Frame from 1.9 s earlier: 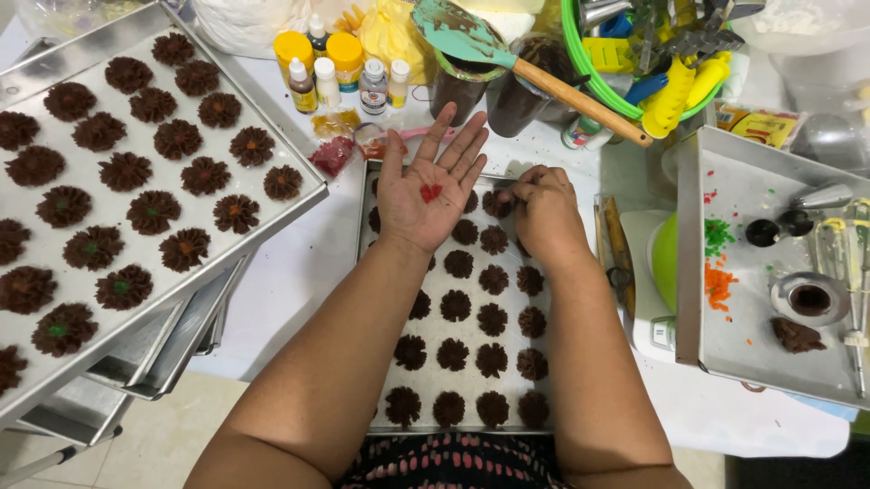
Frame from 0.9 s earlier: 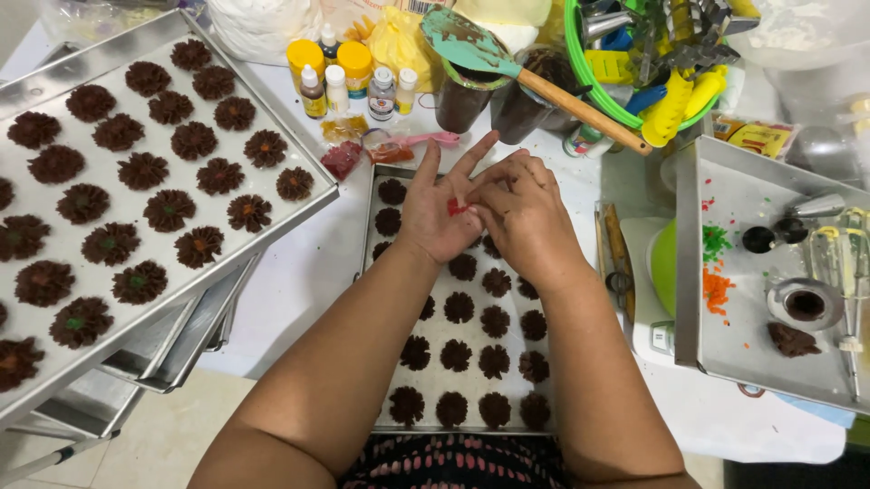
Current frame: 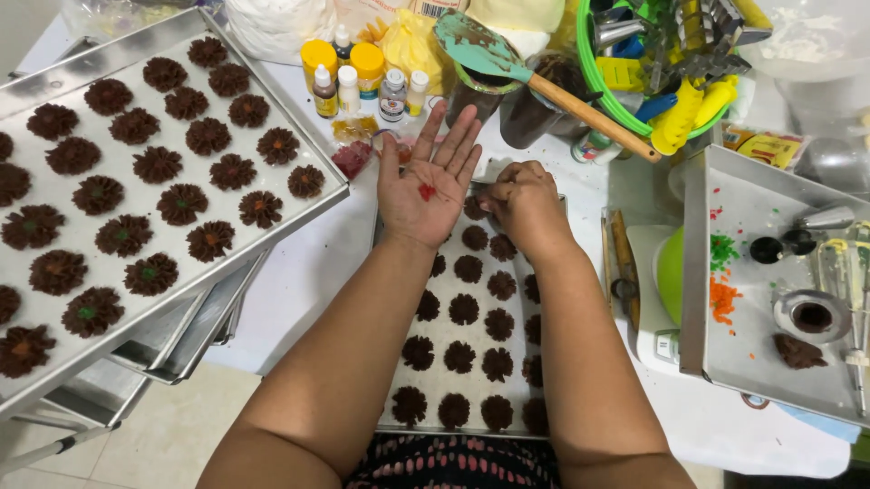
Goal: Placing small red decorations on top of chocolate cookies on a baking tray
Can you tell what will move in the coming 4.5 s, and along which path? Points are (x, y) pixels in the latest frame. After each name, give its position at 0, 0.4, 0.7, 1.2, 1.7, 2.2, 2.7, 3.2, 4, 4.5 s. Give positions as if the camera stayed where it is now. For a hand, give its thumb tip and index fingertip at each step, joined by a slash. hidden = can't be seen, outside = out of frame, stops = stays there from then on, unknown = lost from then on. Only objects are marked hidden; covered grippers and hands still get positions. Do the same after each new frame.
right hand: (485, 205)/(486, 199) (485, 207)/(484, 203) (486, 206)/(487, 204) (486, 204)/(489, 204) (485, 207)/(487, 202) (486, 203)/(489, 200) (496, 205)/(485, 203) (500, 200)/(488, 199) (498, 200)/(485, 201) (509, 194)/(490, 192)

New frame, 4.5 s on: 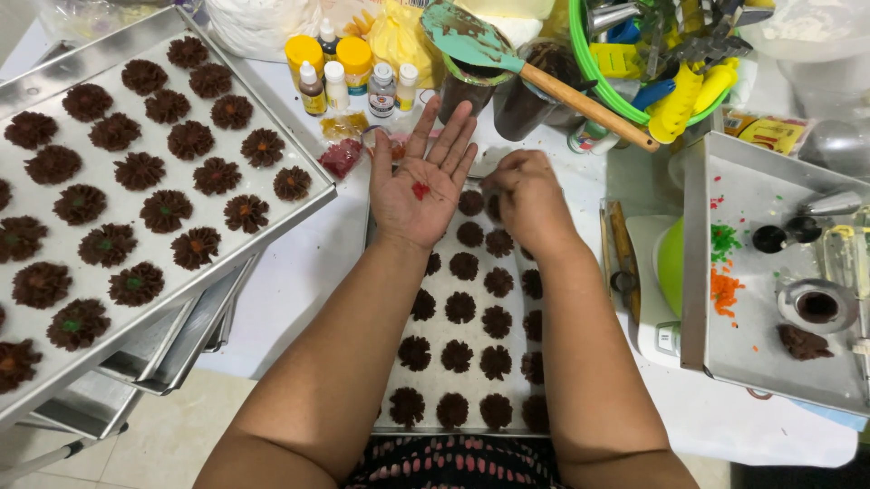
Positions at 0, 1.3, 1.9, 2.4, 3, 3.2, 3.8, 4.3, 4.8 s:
red candied decoration bits: (420, 190) (447, 201) (443, 198) (443, 197) (440, 191) (402, 179) (377, 189) stops
left hand: (375, 129)/(436, 101) (423, 132)/(487, 123) (408, 132)/(476, 115) (405, 131)/(471, 113) (398, 129)/(464, 103) (372, 116)/(424, 94) (351, 135)/(391, 113) stops
right hand: (501, 186)/(482, 185) (462, 198)/(461, 188) (451, 203)/(458, 194) (457, 195)/(465, 190) (479, 183)/(483, 174) (485, 170)/(486, 164) (452, 196)/(451, 187) (446, 200)/(448, 196) (450, 193)/(455, 188)

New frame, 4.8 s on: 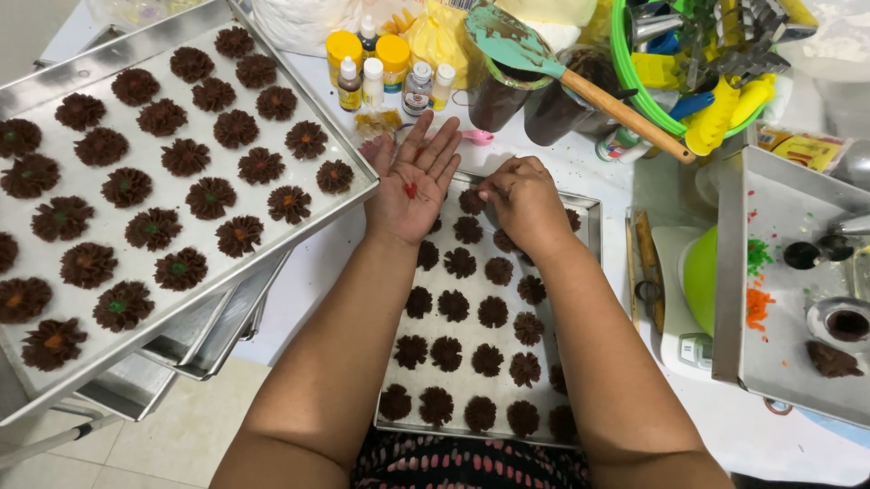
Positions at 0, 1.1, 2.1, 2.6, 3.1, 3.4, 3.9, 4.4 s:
red candied decoration bits: (411, 190) (423, 196) (472, 211) (469, 207) (468, 211) (469, 210) (408, 188) (399, 191)
left hand: (385, 134)/(428, 115) (398, 129)/(461, 120) (445, 139)/(515, 129) (436, 141)/(501, 128) (438, 143)/(503, 130) (440, 143)/(508, 131) (379, 134)/(422, 107) (366, 146)/(404, 116)
right hand: (481, 195)/(486, 191) (430, 188)/(431, 189) (479, 210)/(482, 205) (476, 215)/(479, 206) (477, 217)/(474, 206) (476, 206)/(478, 203) (494, 155)/(498, 153) (455, 189)/(457, 185)

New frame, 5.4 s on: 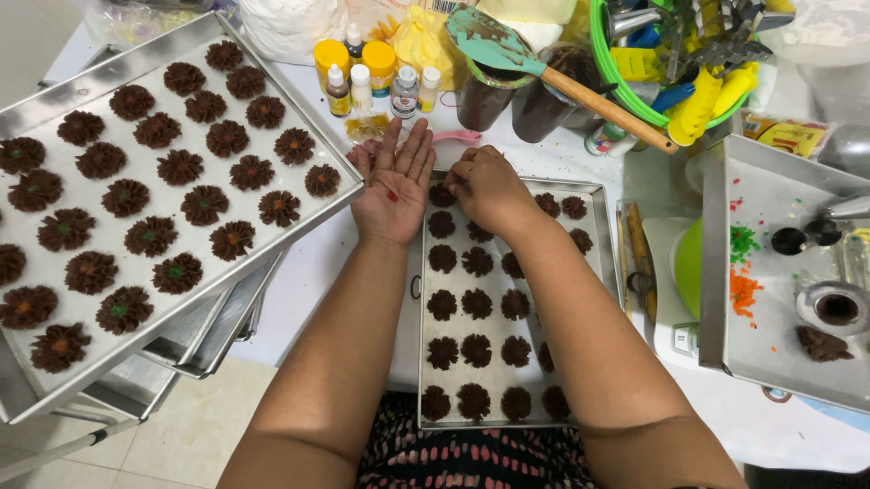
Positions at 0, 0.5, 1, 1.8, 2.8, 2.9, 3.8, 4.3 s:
left hand: (354, 149)/(397, 121) (355, 147)/(395, 119) (367, 141)/(424, 114) (381, 141)/(446, 123) (348, 146)/(397, 115) stops
right hand: (451, 187)/(451, 186) (459, 191)/(450, 192) (443, 177)/(431, 165) (421, 199)/(423, 194) (447, 220)/(448, 215) (446, 220)/(446, 216) (443, 217)/(448, 216) (456, 216)/(451, 215)

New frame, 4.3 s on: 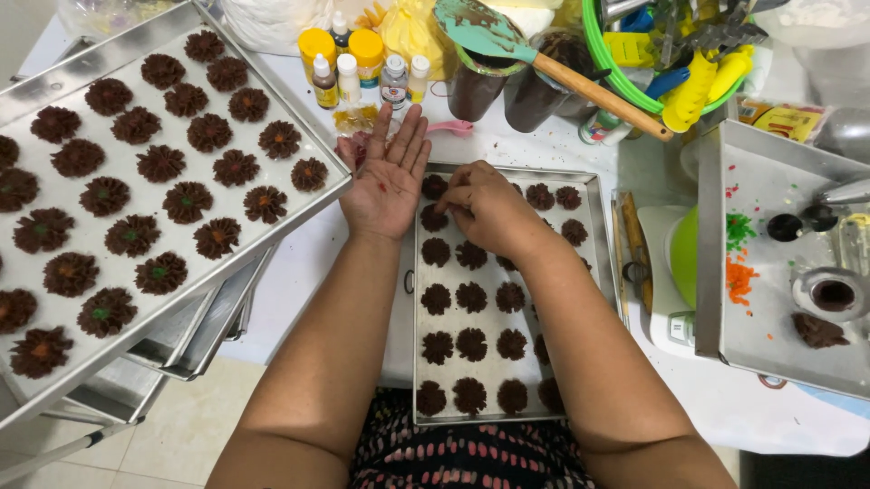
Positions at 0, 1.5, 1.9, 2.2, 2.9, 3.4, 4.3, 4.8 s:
left hand: (336, 140)/(387, 107) (414, 132)/(477, 120) (436, 143)/(498, 131) (442, 147)/(496, 138) (425, 161)/(474, 147) stops
right hand: (448, 209)/(444, 208) (817, 234)/(799, 218) (803, 199)/(772, 193) (767, 181)/(736, 173) (741, 190)/(726, 188) (725, 188)/(721, 184) (729, 194)/(714, 186) (727, 201)/(732, 178)

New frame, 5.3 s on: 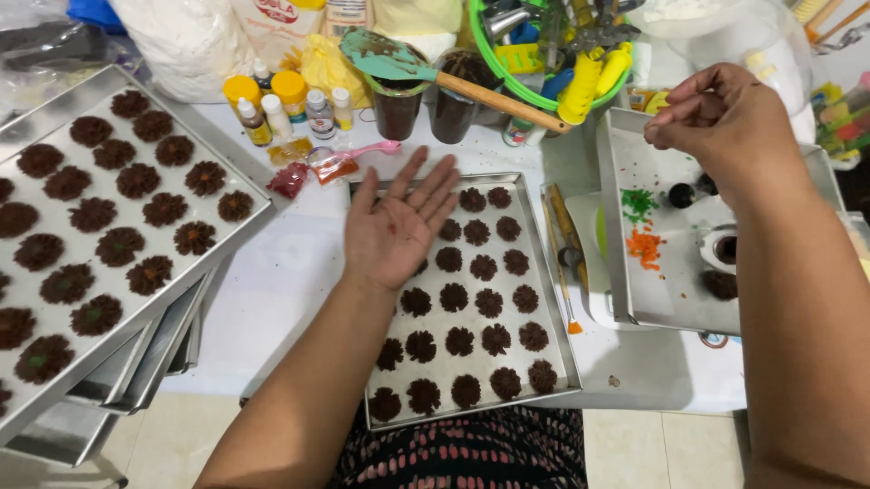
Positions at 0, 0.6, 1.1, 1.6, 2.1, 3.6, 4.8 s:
pinch of red decoration bits: (651, 132) (504, 184) (391, 224) (380, 219) (381, 220) (386, 224) (388, 221)
left hand: (370, 168)/(426, 153) (397, 174)/(458, 159) (370, 157)/(431, 139) (360, 166)/(409, 151) stops
right hand: (652, 133)/(681, 102) (420, 240)/(405, 204) (409, 215)/(403, 175) (405, 205)/(384, 203) (412, 220)/(390, 217) (412, 218)/(396, 224) (414, 218)/(384, 205)

